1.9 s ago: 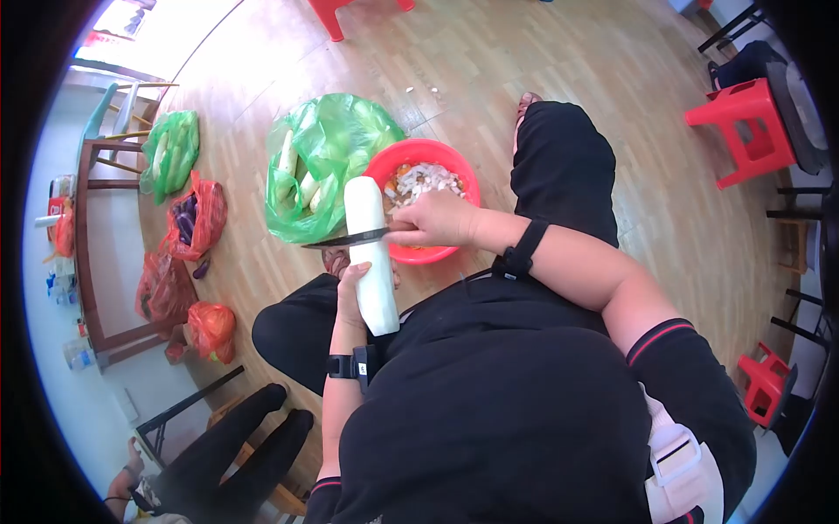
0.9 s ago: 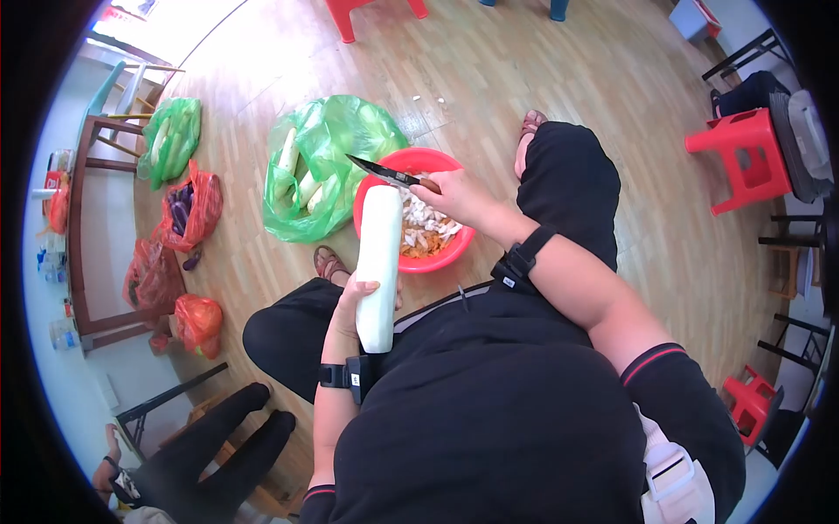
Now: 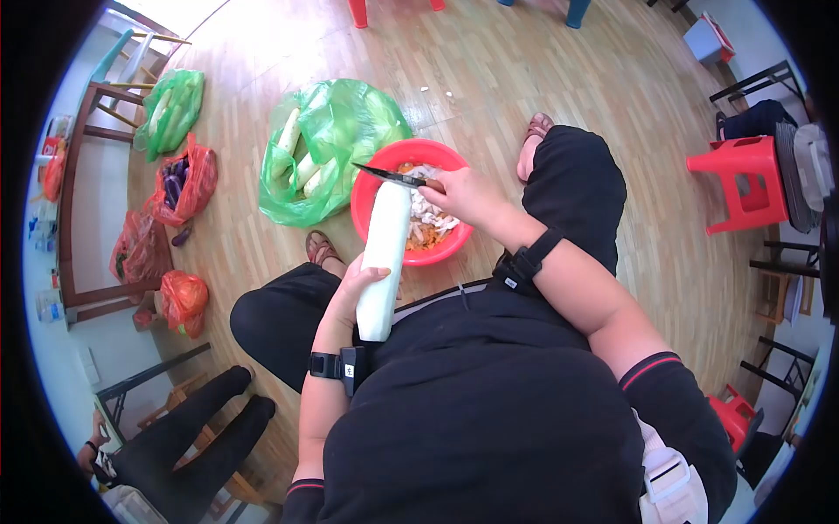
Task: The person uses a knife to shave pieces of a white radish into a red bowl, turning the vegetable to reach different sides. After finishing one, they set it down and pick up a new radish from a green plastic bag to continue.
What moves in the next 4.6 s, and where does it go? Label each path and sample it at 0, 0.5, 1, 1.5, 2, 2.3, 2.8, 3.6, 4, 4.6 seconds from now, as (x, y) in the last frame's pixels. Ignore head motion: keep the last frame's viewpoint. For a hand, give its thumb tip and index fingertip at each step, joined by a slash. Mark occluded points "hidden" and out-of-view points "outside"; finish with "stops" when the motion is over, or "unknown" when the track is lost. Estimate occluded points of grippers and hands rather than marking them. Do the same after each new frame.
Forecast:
peeled white radish: (383, 261) (382, 260) (380, 258) (364, 255) (370, 257) (369, 259) (377, 253) (372, 254) (371, 246) (350, 251)
knife with dark blade and wooden handle: (414, 181) (412, 178) (408, 179) (404, 195) (409, 180) (410, 172) (415, 168) (422, 178) (416, 163) (417, 180)
left hand: (384, 270)/(390, 255) (380, 269)/(391, 254) (374, 269)/(393, 254) (354, 262)/(386, 254) (356, 265)/(393, 255) (355, 269)/(392, 255) (365, 264)/(397, 253) (372, 257)/(389, 240) (382, 253)/(386, 236) (359, 251)/(362, 242)
right hand: (424, 195)/(435, 194) (422, 192)/(439, 195) (421, 194)/(434, 197) (411, 208)/(431, 213) (416, 192)/(437, 203) (417, 183)/(439, 199) (422, 184)/(427, 196) (426, 191)/(440, 203) (416, 188)/(429, 196) (419, 196)/(431, 197)

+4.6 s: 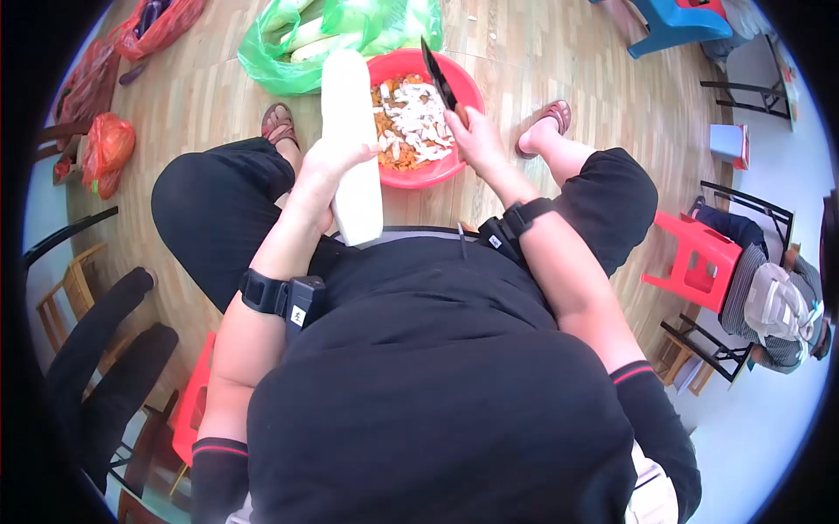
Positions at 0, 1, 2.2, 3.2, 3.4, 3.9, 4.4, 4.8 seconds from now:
peeled white radish: (351, 144) (393, 151) (387, 154) (376, 154) stops
knife with dark blade and wooden handle: (448, 100) (464, 79) (466, 85) (429, 112) (466, 88) (472, 91) (422, 118) (411, 133)
left hand: (369, 149)/(368, 139) (415, 168)/(408, 146) (398, 188)/(380, 141) (389, 186)/(366, 145) (388, 186)/(365, 143) (387, 186)/(362, 144) (393, 177)/(373, 144) (390, 163)/(385, 150)
right hand: (443, 117)/(451, 124) (472, 98)/(476, 113) (475, 102)/(486, 109) (440, 130)/(454, 135) (472, 107)/(479, 115) (474, 107)/(486, 113) (431, 138)/(447, 141) (430, 146)/(447, 150)

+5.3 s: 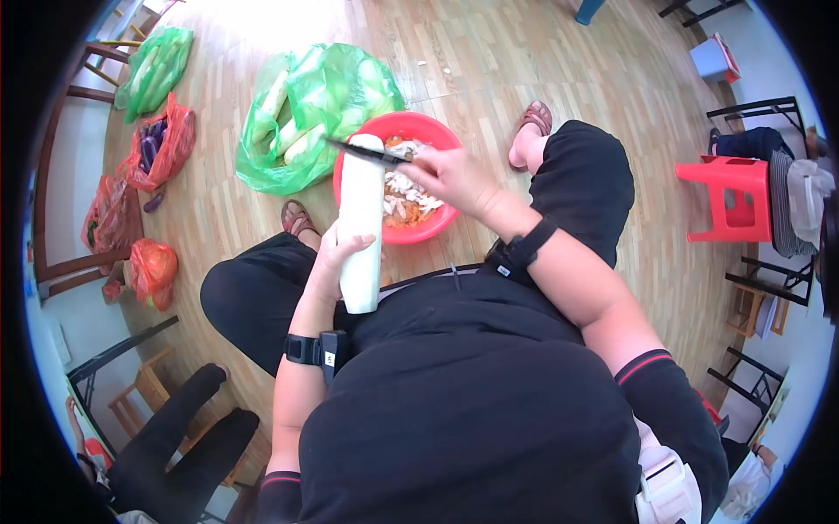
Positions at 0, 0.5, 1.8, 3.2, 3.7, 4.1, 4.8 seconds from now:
knife with dark blade and wooden handle: (391, 159) (412, 134) (401, 149) (386, 199) (384, 202) (403, 174) (387, 197)
left hand: (367, 235)/(369, 221) (372, 240)/(371, 222) (375, 249)/(350, 212) (371, 251)/(350, 217) (369, 252)/(350, 216) (369, 253)/(350, 216) (377, 251)/(352, 215)
right hand: (406, 169)/(419, 170) (422, 146)/(437, 150) (416, 163)/(434, 162) (393, 211)/(409, 206) (391, 207)/(405, 203) (412, 184)/(426, 182) (395, 204)/(406, 200)

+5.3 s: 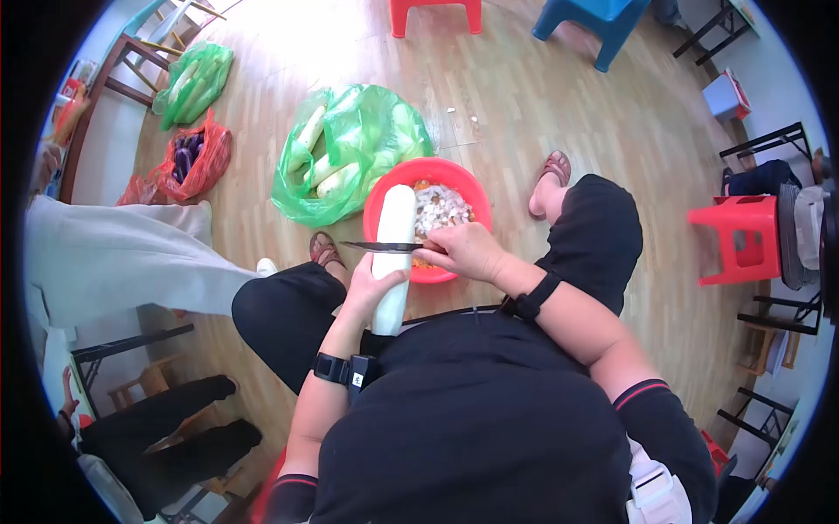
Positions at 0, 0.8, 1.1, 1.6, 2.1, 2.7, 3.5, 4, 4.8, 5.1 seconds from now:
peeled white radish: (393, 258) (390, 256) (384, 256) (382, 256) (396, 261) (418, 249) (392, 257) (398, 258) stops
knife with dark blade and wooden handle: (410, 246) (434, 189) (410, 227) (406, 239) (438, 202) (456, 194) (407, 244) (417, 234) (427, 205) (416, 223)
left hand: (408, 275)/(391, 253) (379, 265)/(408, 259) (367, 260)/(404, 255) (359, 259)/(402, 255) (368, 267)/(421, 264) (442, 284)/(422, 249) (407, 271)/(400, 256) (412, 276)/(402, 255) (414, 283)/(402, 256) (417, 285)/(403, 257)
right hand: (420, 255)/(441, 252) (441, 200)/(456, 208) (419, 242)/(437, 241) (415, 251)/(435, 249) (442, 190)/(430, 205) (437, 194)/(438, 199) (418, 251)/(436, 249) (423, 243)/(440, 241) (435, 216)/(454, 218) (428, 229)/(448, 231)

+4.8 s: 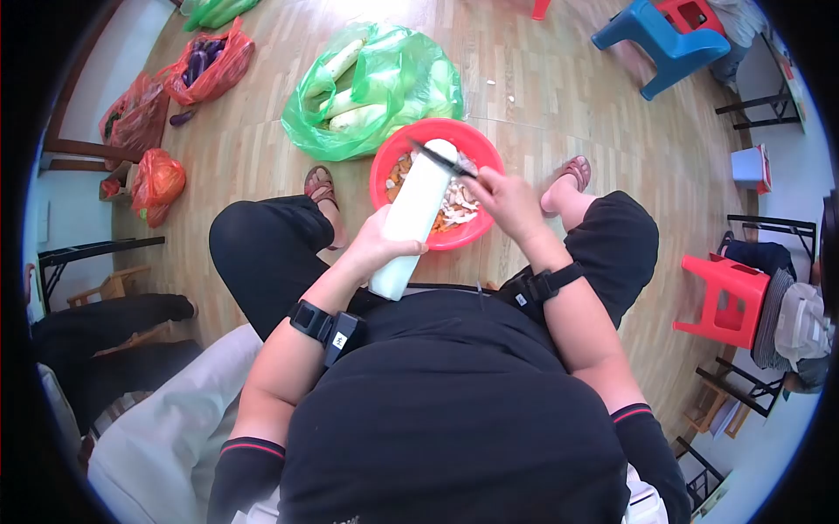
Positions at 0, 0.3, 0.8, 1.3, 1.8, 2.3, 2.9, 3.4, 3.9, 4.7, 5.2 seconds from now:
peeled white radish: (414, 216) (415, 219) (417, 221) (416, 220) (412, 213) (412, 217) (411, 216) (413, 217) (415, 215) (442, 210) (434, 209)
knife with dark blade and wooden handle: (459, 169) (443, 184) (475, 163) (484, 162) (451, 185) (470, 167) (446, 190) (450, 193) (490, 166) (493, 150) (485, 160)
left hand: (424, 248)/(414, 214) (427, 251)/(415, 215) (425, 254)/(413, 218) (424, 253)/(410, 219) (423, 241)/(414, 210) (423, 244)/(415, 212) (423, 242)/(413, 212) (424, 244)/(416, 214) (427, 243)/(422, 210) (463, 249)/(463, 211) (456, 242)/(446, 204)
right hand: (466, 182)/(482, 190) (456, 195)/(474, 202) (478, 178)/(497, 190) (486, 177)/(502, 190) (454, 198)/(472, 209) (474, 178)/(492, 199) (454, 204)/(473, 216) (453, 206)/(472, 215) (478, 175)/(478, 190) (480, 157)/(468, 159) (469, 159)/(470, 169)

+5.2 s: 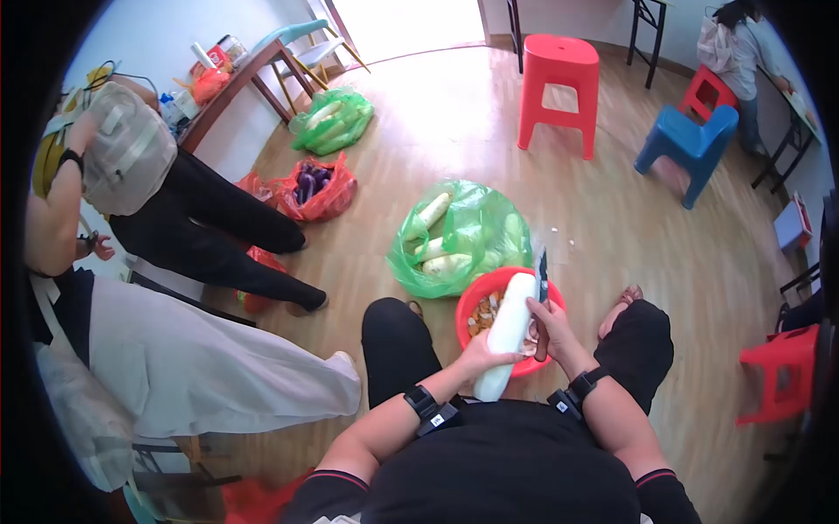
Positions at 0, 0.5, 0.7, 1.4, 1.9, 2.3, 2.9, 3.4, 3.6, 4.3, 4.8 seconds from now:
peeled white radish: (506, 335) (491, 336) (490, 336) (493, 340) (486, 338) (488, 339) (491, 341) (492, 343) stops
knife with dark blade and wooden handle: (543, 299) (520, 306) (512, 317) (516, 320) (508, 323) (514, 316) (521, 311) (520, 312) (536, 295) (533, 299) (542, 301)
left hand: (521, 358)/(515, 332) (505, 350)/(496, 336) (504, 348)/(495, 335) (500, 351)/(501, 343) (492, 345)/(494, 340) (493, 349)/(497, 343) (495, 353)/(498, 345) (495, 356)/(497, 346) (495, 356)/(498, 346) (497, 360)/(498, 347) (498, 367)/(494, 347)
right hand: (531, 299)/(532, 306) (523, 317)/(523, 319) (520, 324)/(525, 328) (521, 329)/(535, 335) (516, 332)/(534, 335) (518, 329)/(536, 334) (523, 324)/(538, 332) (521, 327)/(536, 331) (541, 305)/(554, 315) stops

